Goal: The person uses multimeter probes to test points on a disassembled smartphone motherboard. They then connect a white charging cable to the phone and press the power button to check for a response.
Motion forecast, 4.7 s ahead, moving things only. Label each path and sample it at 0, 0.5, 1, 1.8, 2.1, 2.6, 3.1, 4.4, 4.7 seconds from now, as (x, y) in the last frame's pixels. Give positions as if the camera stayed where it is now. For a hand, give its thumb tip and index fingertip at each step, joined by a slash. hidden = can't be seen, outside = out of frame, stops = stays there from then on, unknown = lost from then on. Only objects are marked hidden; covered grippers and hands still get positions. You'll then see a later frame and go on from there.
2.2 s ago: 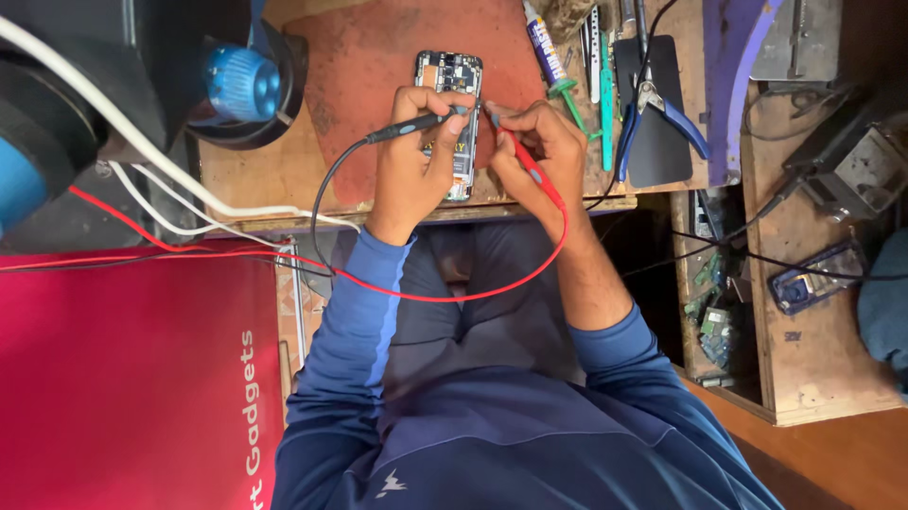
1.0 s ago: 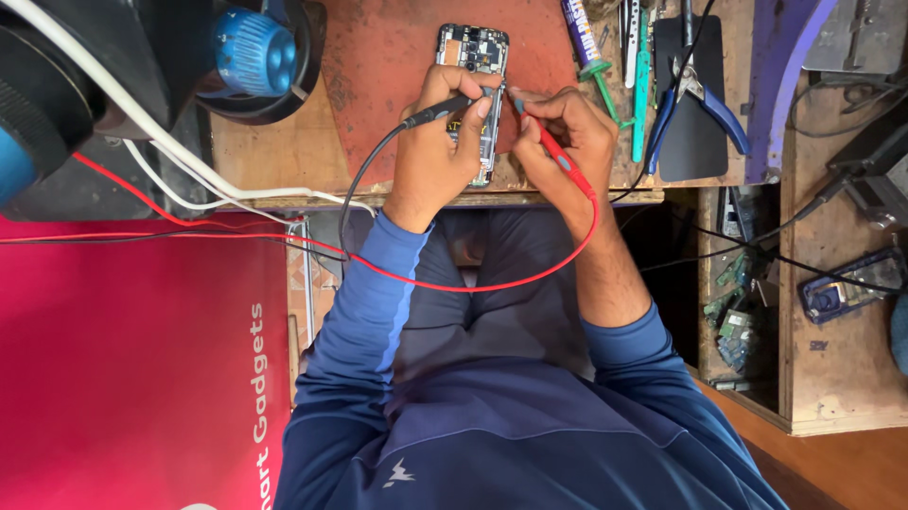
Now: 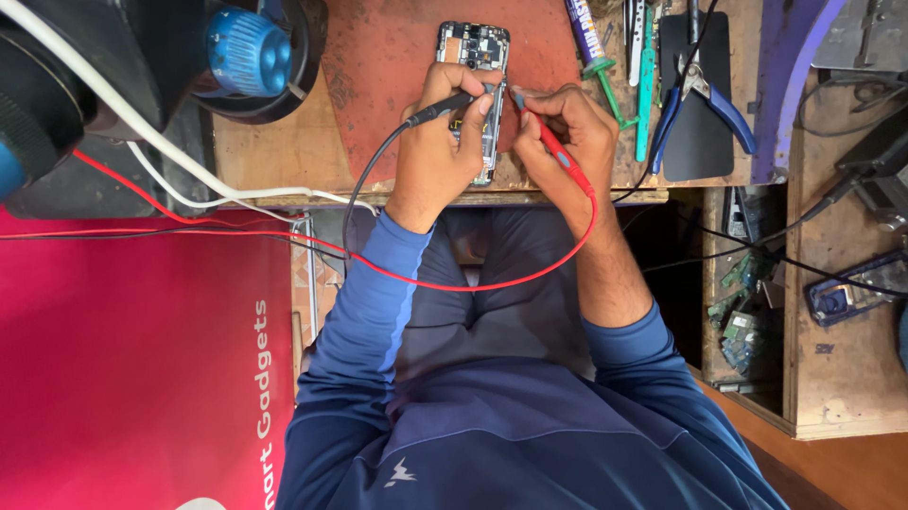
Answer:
left hand: (483, 97)/(473, 88) (467, 98)/(462, 88) (468, 108)/(457, 91) (468, 102)/(460, 91) (470, 101)/(460, 93) (475, 104)/(462, 92) (476, 104)/(463, 93) (467, 111)/(454, 97) (470, 111)/(459, 99)

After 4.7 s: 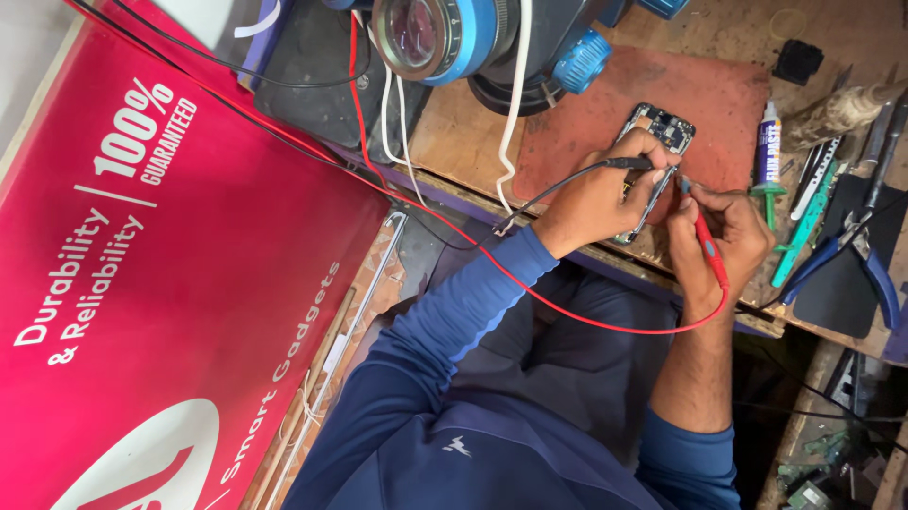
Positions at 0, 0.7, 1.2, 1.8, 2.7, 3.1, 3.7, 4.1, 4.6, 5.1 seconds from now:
left hand: (659, 173)/(658, 159) (659, 173)/(658, 158) (659, 174)/(658, 159) (659, 174)/(658, 160) (668, 176)/(666, 165) (671, 175)/(670, 167) (645, 185)/(649, 175) (634, 178)/(642, 166) (632, 177)/(641, 163) (666, 161)/(651, 157)
right hand: (690, 202)/(697, 199) (689, 199)/(697, 199) (690, 200)/(699, 199) (690, 200)/(697, 198) (700, 204)/(712, 195) (701, 209)/(712, 199) (681, 228)/(704, 218) (677, 217)/(693, 212) (679, 213)/(693, 207) (686, 208)/(710, 195)

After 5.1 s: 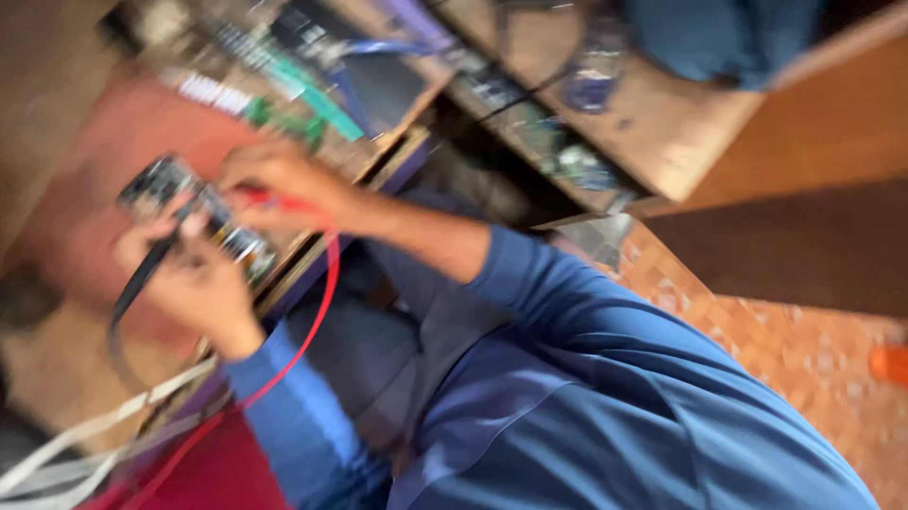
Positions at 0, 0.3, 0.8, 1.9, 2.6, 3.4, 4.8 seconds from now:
black multimeter probe: (153, 261) (139, 251) (145, 236) (143, 241) (144, 240) (139, 238) (130, 242)
red multimeter probe: (277, 203) (257, 188) (262, 177) (255, 180) (257, 180) (252, 179) (256, 169)
left hand: (186, 212)/(173, 231) (179, 214)/(153, 217) (178, 197)/(158, 205) (172, 203)/(153, 206) (171, 204)/(152, 208) (166, 204)/(145, 206) (147, 220)/(121, 221)
right hand: (238, 218)/(231, 189) (220, 190)/(209, 179) (223, 176)/(211, 163) (212, 183)/(206, 172) (212, 181)/(204, 169) stops

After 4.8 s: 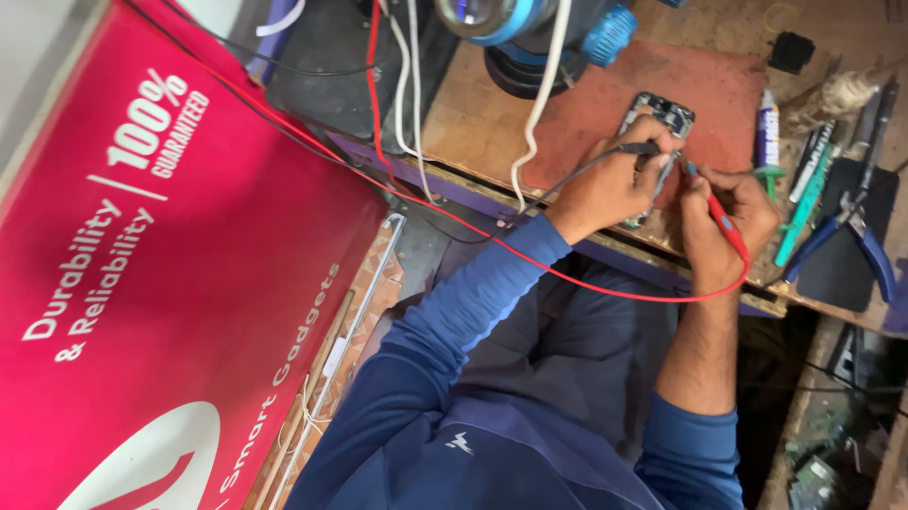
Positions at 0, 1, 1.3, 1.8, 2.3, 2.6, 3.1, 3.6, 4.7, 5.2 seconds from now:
disassembled smartphone: (645, 160) (645, 160) (642, 168) (641, 182) (592, 268) (607, 299) (616, 303) (614, 298) (620, 275) (618, 264)
black multimeter probe: (638, 149) (337, 286) hidden hidden hidden hidden hidden hidden hidden hidden
red multimeter probe: (721, 217) (366, 294) hidden hidden hidden hidden hidden hidden hidden hidden
left hand: (663, 156)/(663, 141) (362, 283)/(352, 272) (346, 315)/(335, 316) (560, 288)/(570, 265) (613, 268)/(613, 234) (637, 306)/(641, 261) (633, 297)/(648, 257) (622, 272)/(647, 257) (595, 260)/(640, 245) (594, 251)/(652, 249)
right hand: (700, 181)/(702, 176) (478, 280)/(481, 267) (585, 194)/(701, 169) (620, 220)/(686, 192) (652, 327)/(666, 275) (678, 304)/(668, 291) (665, 294)/(667, 286) (664, 284)/(663, 280) (678, 280)/(700, 250) (686, 283)/(715, 275)

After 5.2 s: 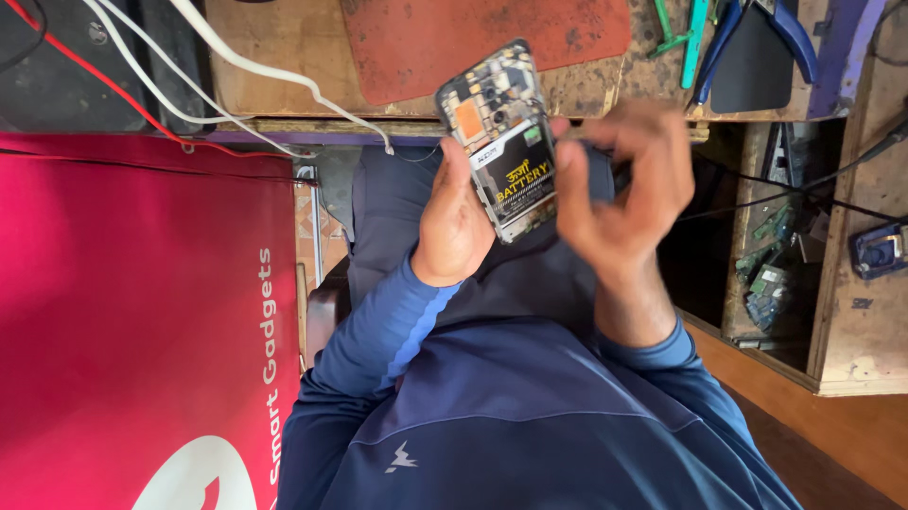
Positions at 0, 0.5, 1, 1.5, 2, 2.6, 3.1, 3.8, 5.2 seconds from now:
disassembled smartphone: (502, 142) (488, 122) (489, 121) (500, 130) (495, 127) (483, 147) (505, 157) (517, 161) (506, 156)
left hand: (442, 144)/(513, 111) (436, 156)/(508, 98) (447, 173)/(474, 79) (476, 187)/(479, 86) (435, 174)/(515, 102) (466, 159)/(490, 91) (516, 185)/(504, 130) (524, 187)/(521, 139) (469, 135)/(508, 104)
right hand: (553, 140)/(579, 118) (492, 195)/(507, 177) (502, 191)/(514, 178) (511, 197)/(522, 186) (486, 206)/(495, 196) (535, 189)/(564, 159) (543, 169)/(558, 165) (559, 167)/(576, 162) (526, 235)/(540, 189)

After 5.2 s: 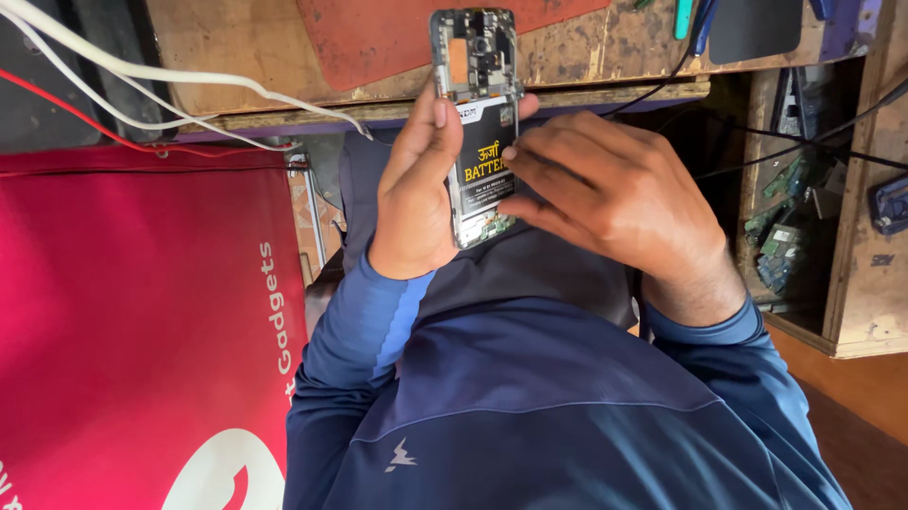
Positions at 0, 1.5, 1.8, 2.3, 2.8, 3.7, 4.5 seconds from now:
disassembled smartphone: (481, 127) (475, 138) (479, 141) (484, 139) (442, 115) stops
left hand: (439, 108)/(480, 70) (452, 153)/(477, 86) (461, 172)/(486, 92) (460, 164)/(491, 89) (406, 126)/(433, 63) (404, 126)/(435, 61) (400, 138)/(427, 59)
right hand: (508, 211)/(518, 161) (553, 156)/(553, 122) (534, 147)/(541, 125) (532, 142)/(542, 133) (522, 177)/(532, 141) (525, 169)/(533, 148) (531, 173)/(534, 159)

